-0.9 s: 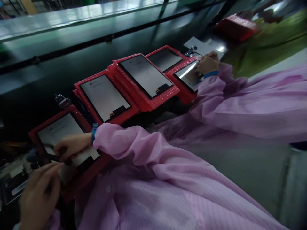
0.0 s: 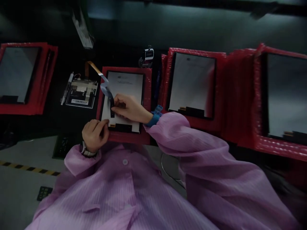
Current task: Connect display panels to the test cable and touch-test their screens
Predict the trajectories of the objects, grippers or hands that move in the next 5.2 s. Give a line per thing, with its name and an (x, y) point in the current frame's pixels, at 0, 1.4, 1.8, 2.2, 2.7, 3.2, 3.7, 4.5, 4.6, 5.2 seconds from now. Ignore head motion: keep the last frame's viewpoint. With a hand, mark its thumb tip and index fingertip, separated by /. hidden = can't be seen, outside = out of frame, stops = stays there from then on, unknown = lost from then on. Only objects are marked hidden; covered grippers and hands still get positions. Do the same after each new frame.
flexible ribbon test cable: (104, 84) (108, 96) (109, 96) (108, 97) (108, 96) (106, 98) (105, 98) (105, 96) stops
left hand: (106, 125)/(110, 122) (110, 137)/(114, 131) (110, 136)/(116, 131) (110, 135)/(114, 132) (111, 137)/(115, 129) (110, 138)/(113, 131) (109, 139)/(113, 131) (110, 137)/(113, 126) stops
right hand: (112, 109)/(116, 107) (116, 119)/(120, 120) (117, 119)/(121, 119) (117, 119)/(120, 120) (117, 121)/(120, 120) (115, 120)/(118, 120) (114, 120)/(119, 120) (116, 120)/(118, 119) (115, 120)/(116, 119) (121, 104)/(121, 93)

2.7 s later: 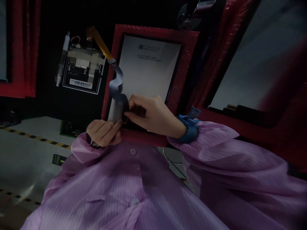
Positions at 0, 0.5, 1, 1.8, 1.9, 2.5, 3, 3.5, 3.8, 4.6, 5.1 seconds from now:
left hand: (118, 132)/(124, 123) (117, 134)/(122, 125) (116, 135)/(121, 125) (117, 132)/(121, 119) (116, 132)/(121, 118) (116, 131)/(121, 118) (103, 120)/(108, 108) (94, 88)/(95, 75) (96, 88)/(95, 74) (96, 90)/(93, 77) (96, 91)/(94, 76)
right hand: (128, 114)/(133, 114) (125, 113)/(130, 114) (124, 113)/(131, 114) (126, 112)/(129, 112) (126, 112)/(128, 112) (136, 92)/(139, 72) (135, 95)/(135, 78) (133, 96)/(130, 83) (133, 95)/(129, 82) (132, 97)/(128, 84) (132, 97)/(127, 91)

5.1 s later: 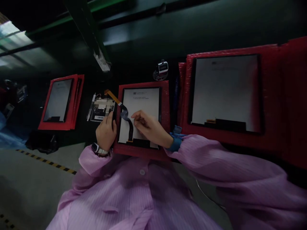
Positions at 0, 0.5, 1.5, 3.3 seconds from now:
black-framed display panel: (139, 117) (139, 117) (140, 114) (99, 97)
left hand: (113, 120)/(112, 112) (114, 120)/(112, 111) (119, 130)/(121, 123) (73, 104)/(90, 91)
right hand: (135, 123)/(132, 119) (136, 122)/(132, 119) (158, 146)/(162, 130) (122, 134)/(131, 108)

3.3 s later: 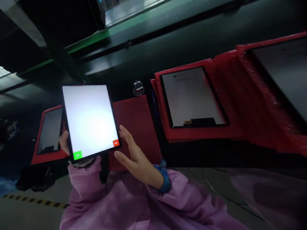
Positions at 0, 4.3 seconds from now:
right hand: (115, 153)/(120, 126) (132, 131)/(140, 138)

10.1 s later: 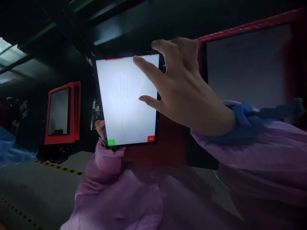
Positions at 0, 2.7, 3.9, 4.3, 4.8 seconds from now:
black-framed display panel: (128, 100) (126, 99) (141, 113) (145, 115) (147, 121)
left hand: (104, 120)/(115, 113) (118, 114)/(119, 102) unknown
right hand: (141, 94)/(133, 62) (124, 117)/(113, 109) (139, 78)/(136, 48) (139, 76)/(141, 54) (142, 78)/(144, 58)

